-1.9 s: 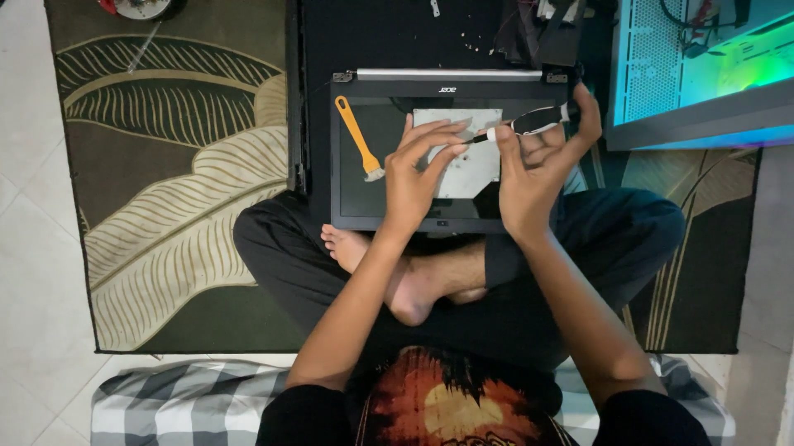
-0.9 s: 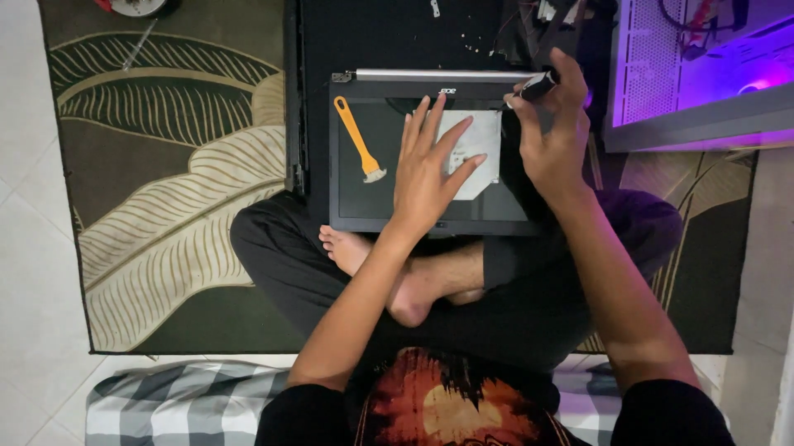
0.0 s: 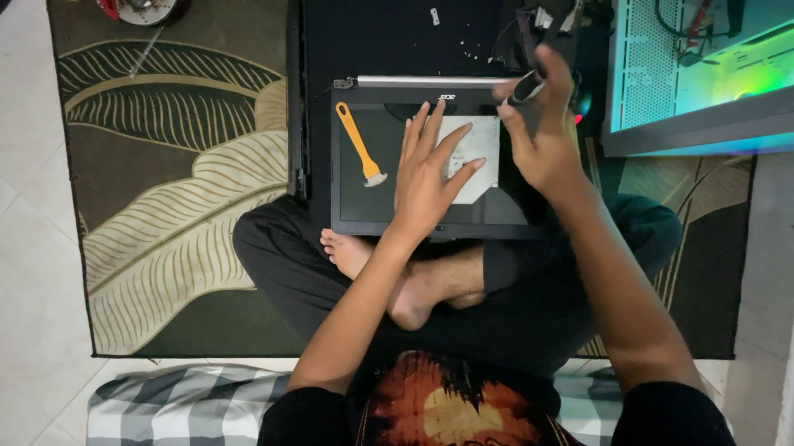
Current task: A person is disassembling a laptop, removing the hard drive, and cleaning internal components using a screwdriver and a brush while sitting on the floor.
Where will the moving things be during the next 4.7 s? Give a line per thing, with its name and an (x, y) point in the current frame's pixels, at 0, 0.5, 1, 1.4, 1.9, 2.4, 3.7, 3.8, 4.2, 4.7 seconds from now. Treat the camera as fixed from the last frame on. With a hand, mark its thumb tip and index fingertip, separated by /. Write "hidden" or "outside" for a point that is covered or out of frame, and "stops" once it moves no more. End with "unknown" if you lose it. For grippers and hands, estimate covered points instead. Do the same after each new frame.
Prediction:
black and white screwdriver: (524, 90) (520, 99) (524, 94) (506, 107) (512, 112) (512, 103) (518, 108) stops
left hand: (483, 163)/(470, 127) (481, 162)/(470, 126) (484, 157)/(472, 121) (499, 145)/(489, 90) (514, 119)/(508, 103) (513, 116)/(510, 88) (519, 120)/(529, 77) stops
right hand: (503, 105)/(547, 51) (498, 114)/(536, 69) (498, 110)/(544, 64) (498, 117)/(527, 68) (498, 137)/(532, 75) (559, 111)/(598, 68) (554, 105)/(569, 72) stops

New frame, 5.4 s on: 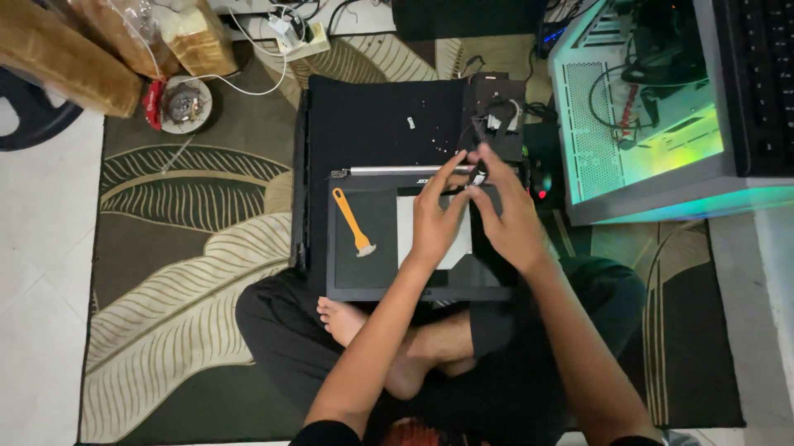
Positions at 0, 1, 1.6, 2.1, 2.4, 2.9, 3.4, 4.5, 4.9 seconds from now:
black and white screwdriver: (476, 176) (491, 186) (493, 181) (488, 180) (491, 183) (495, 184) (490, 186) (518, 182) (513, 143)
left hand: (474, 190)/(465, 152) (446, 232)/(442, 203) (446, 228)/(442, 200) (446, 228)/(442, 200) (447, 230)/(442, 201) (447, 232)/(443, 203) (450, 233)/(445, 205) (449, 230)/(445, 204) (454, 242)/(450, 203)
right hand: (474, 188)/(483, 145) (468, 192)/(508, 165) (468, 187)/(513, 158) (466, 190)/(509, 161) (466, 189)/(512, 160) (474, 192)/(517, 162) (479, 193)/(511, 164) (497, 185)/(554, 161) (490, 139)/(554, 116)

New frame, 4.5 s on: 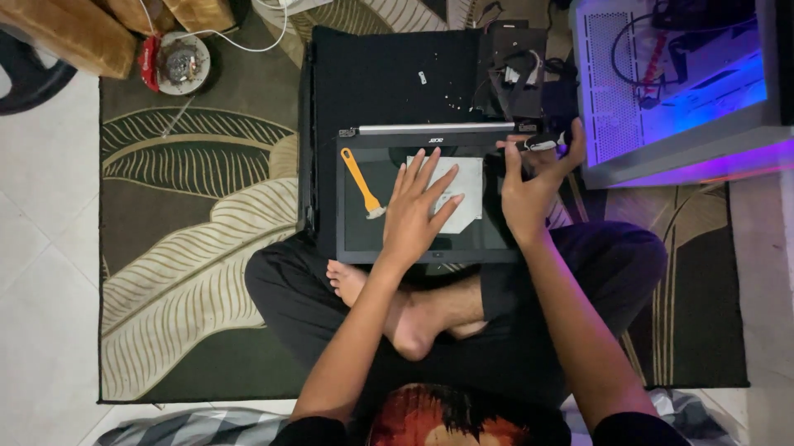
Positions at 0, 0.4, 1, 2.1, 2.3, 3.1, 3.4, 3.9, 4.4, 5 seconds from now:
black and white screwdriver: (537, 144) (535, 100) (461, 14) (462, 20) (495, 52) (500, 176) stops
left hand: (461, 196)/(457, 169) (466, 209)/(464, 167) (462, 198)/(456, 166) (465, 202)/(459, 169) (467, 198)/(459, 168) (457, 202)/(456, 194) (456, 199)/(456, 194) (456, 194)/(456, 190) (452, 192)/(453, 188) (453, 191)/(449, 189)
right hand: (514, 147)/(579, 119) (509, 95)/(583, 67) (453, 26)/outside (452, 30)/outside (472, 59)/(485, 50) (494, 181)/(540, 149) (493, 181)/(542, 148) (486, 179)/(542, 148) (479, 183)/(539, 149) (487, 183)/(552, 151)

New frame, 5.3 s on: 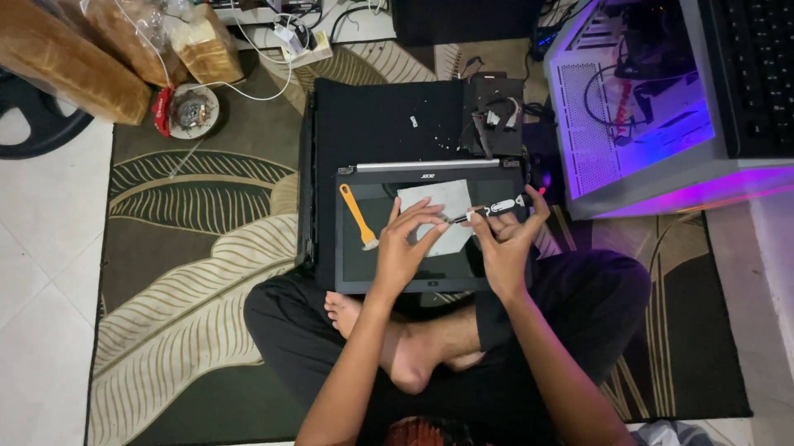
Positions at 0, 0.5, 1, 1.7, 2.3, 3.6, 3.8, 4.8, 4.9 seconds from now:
black and white screwdriver: (489, 211) (499, 211) (514, 216) (492, 221) (483, 228) (487, 226) (486, 225) (487, 227) (483, 232)
left hand: (447, 225)/(444, 225) (449, 225)/(443, 215) (454, 228)/(452, 212) (454, 230)/(454, 215) (457, 235)/(455, 217) stops
right hand: (477, 218)/(531, 188) (488, 218)/(547, 188) (500, 223)/(552, 199) (484, 232)/(511, 202) (470, 237)/(491, 213) (474, 237)/(505, 207) (466, 237)/(495, 211) (481, 239)/(504, 211) (482, 244)/(493, 221)

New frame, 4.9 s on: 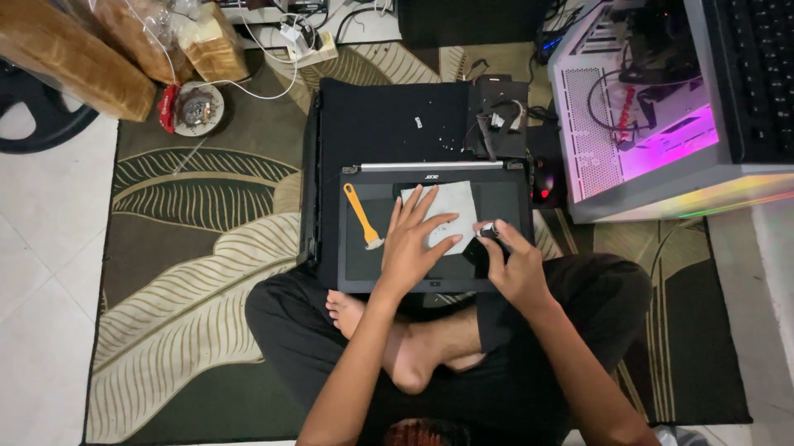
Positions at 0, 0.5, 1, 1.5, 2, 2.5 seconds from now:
black and white screwdriver: (488, 230) (493, 229) (491, 232) (557, 273) (554, 295) (555, 302)
flat silver laptop drive: (439, 218) (440, 219) (440, 220) (437, 221) (460, 229) (451, 284)
left hand: (461, 236)/(457, 216) (463, 236)/(458, 216) (461, 237)/(457, 217) (467, 237)/(461, 215) (477, 281)/(446, 191) (442, 303)/(435, 220)
right hand: (487, 243)/(498, 220) (479, 237)/(506, 209) (484, 238)/(509, 213) (558, 263)/(575, 236) (555, 289)/(544, 268) (562, 291)/(548, 274)

